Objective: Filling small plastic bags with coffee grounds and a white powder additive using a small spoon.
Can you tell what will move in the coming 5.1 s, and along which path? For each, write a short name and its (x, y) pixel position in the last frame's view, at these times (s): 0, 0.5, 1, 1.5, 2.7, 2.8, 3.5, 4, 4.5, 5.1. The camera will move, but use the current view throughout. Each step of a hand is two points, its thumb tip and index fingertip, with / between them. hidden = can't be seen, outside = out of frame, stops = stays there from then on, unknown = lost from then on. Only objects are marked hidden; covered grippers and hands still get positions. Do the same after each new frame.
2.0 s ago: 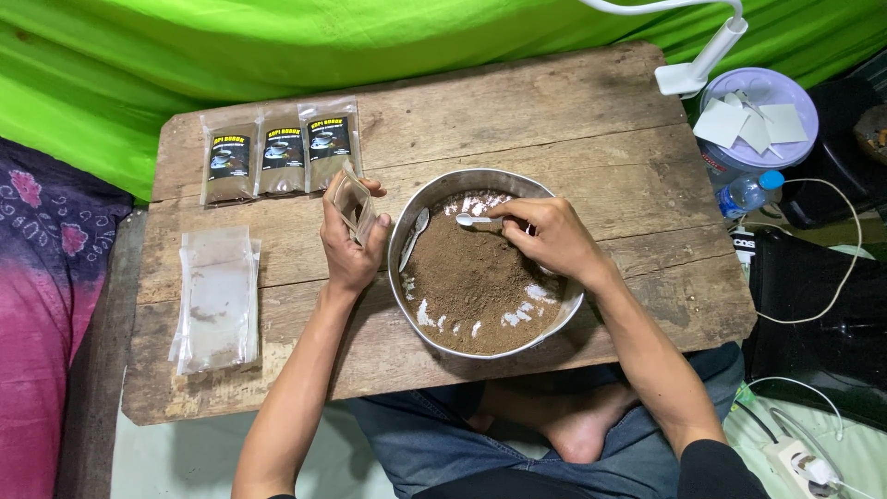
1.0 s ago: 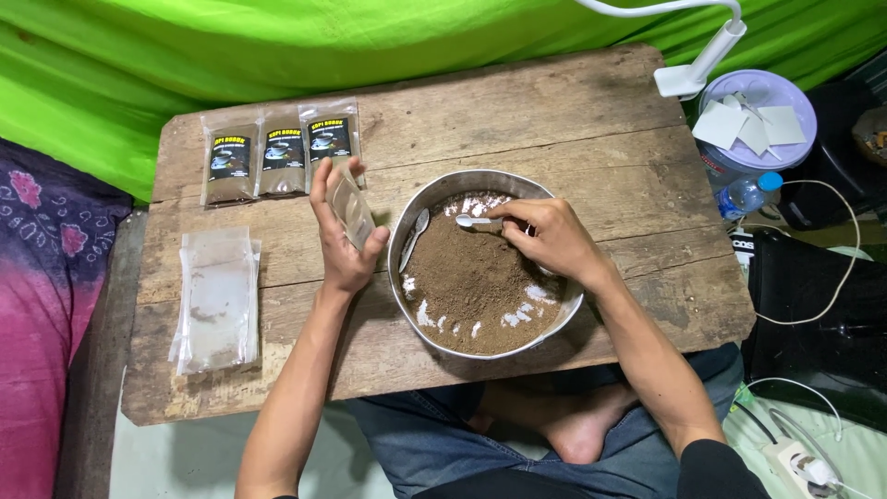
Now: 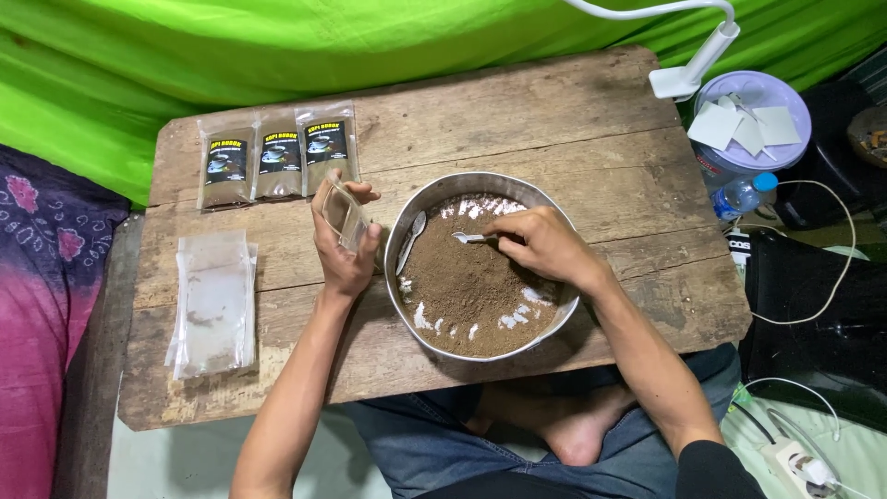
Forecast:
small open clear plastic bag: (344, 215) (360, 212) (358, 215) (365, 216) (369, 219) stops
small white plastic spoon: (475, 237) (476, 237) (477, 231) (468, 204) (506, 243) (513, 242) (502, 236) (503, 232) (499, 229) (467, 196)
left hand: (382, 224)/(338, 171) (396, 237)/(353, 172) (387, 249)/(356, 173) (391, 255)/(364, 179) (399, 252)/(370, 181) (397, 250)/(368, 178) (397, 249)/(369, 181) (396, 250)/(368, 180) (398, 249)/(371, 182) (404, 252)/(373, 181)
right hand: (498, 241)/(488, 235) (500, 236)/(484, 233) (506, 229)/(488, 227) (505, 197)/(489, 188) (535, 238)/(522, 236) (538, 241)/(526, 238) (529, 234)/(513, 233) (530, 231)/(514, 230) (532, 227)/(513, 224) (502, 190)/(485, 182)

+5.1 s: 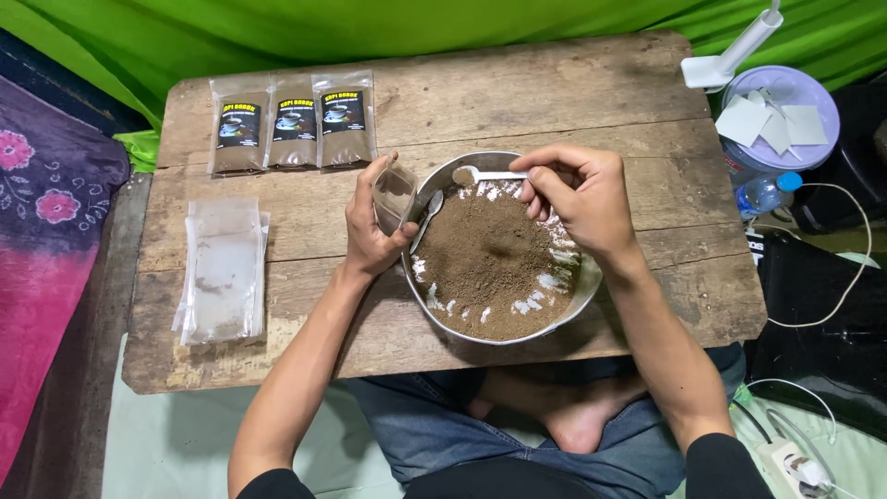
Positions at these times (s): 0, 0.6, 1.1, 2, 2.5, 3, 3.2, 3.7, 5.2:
small white plastic spoon: (493, 175) (440, 166) (487, 176) (498, 178) (502, 197) (512, 185) (501, 179) (507, 187) (516, 219)
right hand: (530, 171)/(514, 162) (480, 193)/(464, 172) (516, 180)/(502, 174) (523, 182)/(506, 175) (535, 199)/(515, 191) (522, 195)/(512, 193) (519, 189)/(510, 188) (526, 197)/(520, 195) (542, 218)/(531, 215)

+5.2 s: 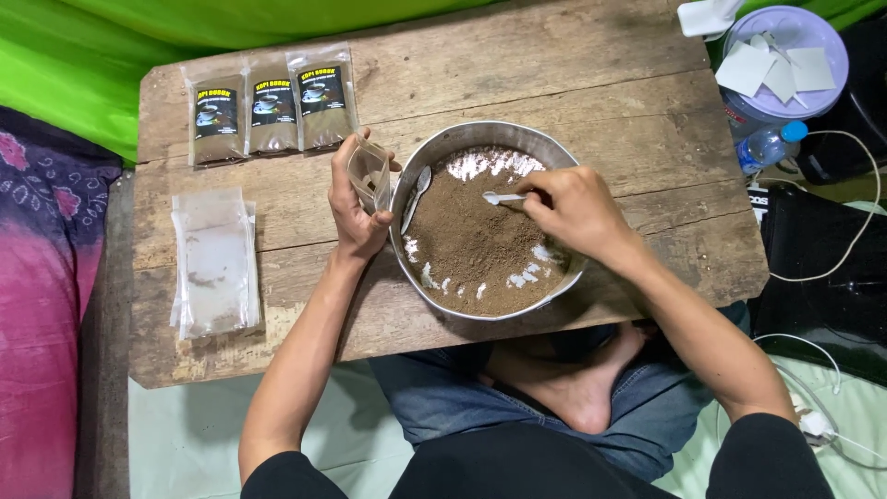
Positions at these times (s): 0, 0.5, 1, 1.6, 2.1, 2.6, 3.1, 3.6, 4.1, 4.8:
small white plastic spoon: (507, 197) (509, 191) (483, 172) (413, 165) (408, 156) (490, 139) (517, 200) (518, 194) (516, 183) (467, 160)
left hand: (392, 219)/(365, 131) (396, 225)/(362, 129) (403, 217)/(370, 136) (406, 219)/(371, 133) (399, 207)/(363, 130) (404, 188)/(345, 119) (386, 205)/(338, 118) (390, 198)/(344, 122) (393, 216)/(338, 120) (397, 210)/(363, 129)
right hand: (534, 195)/(523, 192) (540, 198)/(522, 192) (521, 169)/(503, 160) (453, 172)/(429, 160) (456, 180)/(431, 162) (526, 152)/(504, 140) (546, 189)/(531, 193) (547, 192)/(530, 191) (554, 177)/(534, 172) (506, 153)/(486, 144)

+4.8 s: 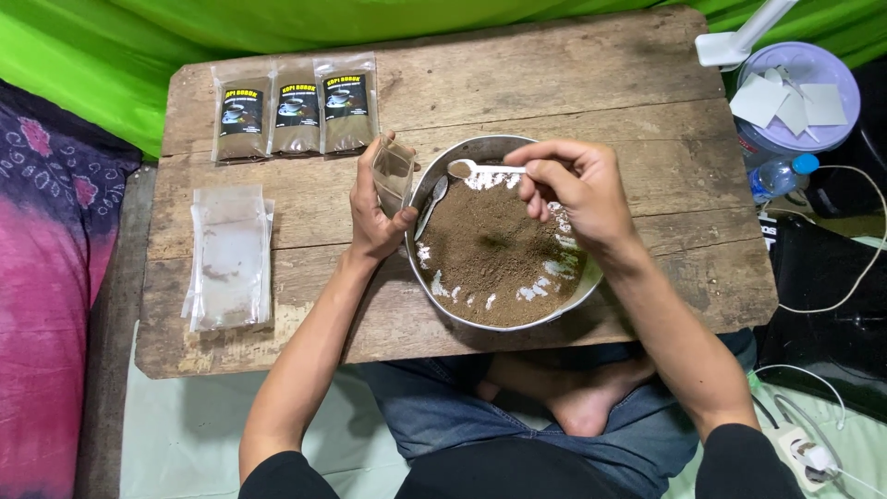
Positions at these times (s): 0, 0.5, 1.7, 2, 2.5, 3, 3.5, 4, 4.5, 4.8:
small open clear plastic bag: (394, 175) (397, 180) (388, 183) (369, 184) (372, 176) (379, 179) (377, 183) (383, 180) (391, 183) (395, 183)
small white plastic spoon: (489, 168) (431, 157) (496, 120) (494, 132) (518, 180) (528, 219) (543, 204) (509, 186) (428, 161) (428, 161)
left hand: (418, 212)/(389, 134) (419, 221)/(391, 134) (395, 208)/(382, 129) (348, 198)/(379, 131) (396, 216)/(351, 126) (403, 214)/(363, 129) (400, 212)/(356, 129) (422, 221)/(367, 126) (425, 215)/(382, 136) (426, 215)/(387, 138)
right hand: (526, 163)/(508, 154) (470, 157)/(447, 146) (534, 131)/(511, 116) (529, 141)/(509, 125) (555, 189)/(536, 176) (545, 222)/(530, 221) (574, 207)/(555, 199) (545, 182)/(527, 173) (471, 163)/(448, 150) (463, 168)/(436, 155)

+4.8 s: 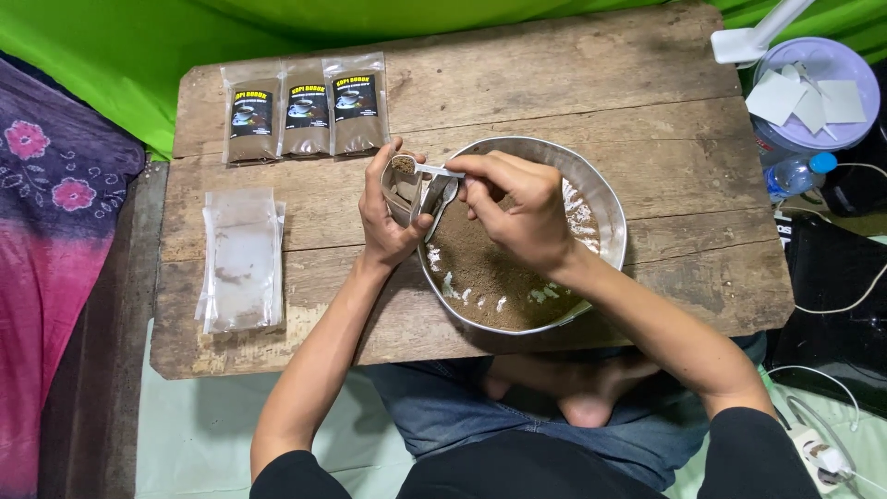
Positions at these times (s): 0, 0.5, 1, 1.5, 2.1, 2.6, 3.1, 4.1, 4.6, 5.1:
small open clear plastic bag: (402, 187) (396, 185) (360, 180) (391, 168) (373, 174) (391, 173) (381, 177) (398, 183) (373, 176) (386, 170)
small white plastic spoon: (437, 169) (428, 166) (535, 155) (546, 184) (543, 203) (534, 206) (535, 200) (421, 166) (524, 157) (547, 179)
left hand: (434, 220)/(394, 140) (431, 213)/(388, 138) (374, 191)/(322, 116) (429, 189)/(388, 128) (412, 201)/(337, 126) (425, 195)/(382, 129) (414, 215)/(360, 126) (432, 213)/(389, 139) (406, 197)/(365, 129) (420, 204)/(349, 121)
right hand: (473, 175)/(445, 163) (475, 193)/(449, 171) (579, 172)/(558, 157) (585, 196)/(563, 184) (570, 214)/(550, 206) (561, 213)/(543, 206) (569, 200)/(551, 193) (464, 190)/(442, 171) (569, 173)/(548, 158) (584, 193)/(569, 180)

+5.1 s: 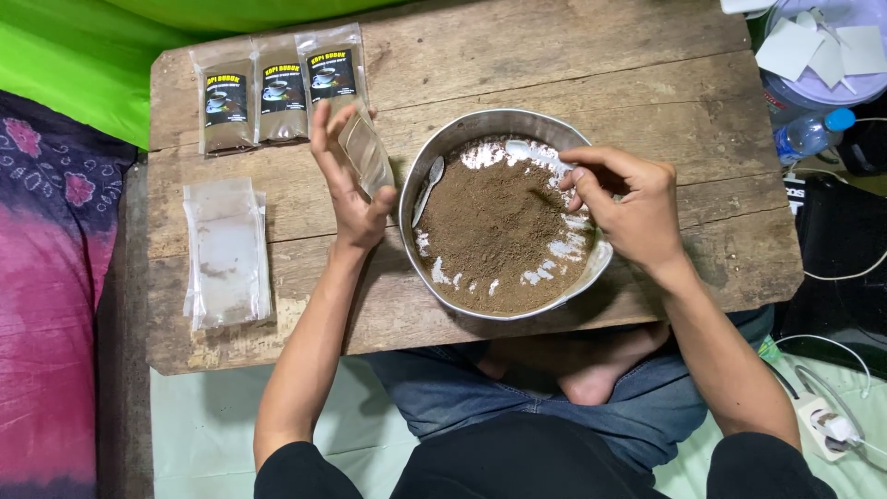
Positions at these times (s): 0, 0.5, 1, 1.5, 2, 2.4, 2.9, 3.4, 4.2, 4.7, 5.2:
small open clear plastic bag: (364, 154) (361, 158) (360, 156) (380, 161) (378, 163) (370, 159) (356, 154) (348, 156) (353, 159) (350, 164) (358, 161)
small white plastic spoon: (538, 157) (524, 203) (536, 188) (505, 159) (404, 138) (408, 134) (493, 128) (491, 170) (490, 173) (492, 172) (497, 169)
left hand: (403, 190)/(322, 102) (404, 172)/(355, 108) (409, 197)/(337, 102) (419, 194)/(378, 116) (415, 198)/(379, 119) (407, 192)/(370, 114) (388, 196)/(323, 96) (391, 179)/(343, 105) (393, 179)/(353, 106) (373, 203)/(310, 102) (391, 196)/(358, 113)
right hand: (579, 171)/(561, 156) (556, 206)/(539, 202) (572, 190)/(552, 182) (546, 152)/(528, 141) (448, 140)/(421, 129) (458, 163)/(433, 139) (535, 130)/(509, 122) (529, 165)/(507, 160) stops

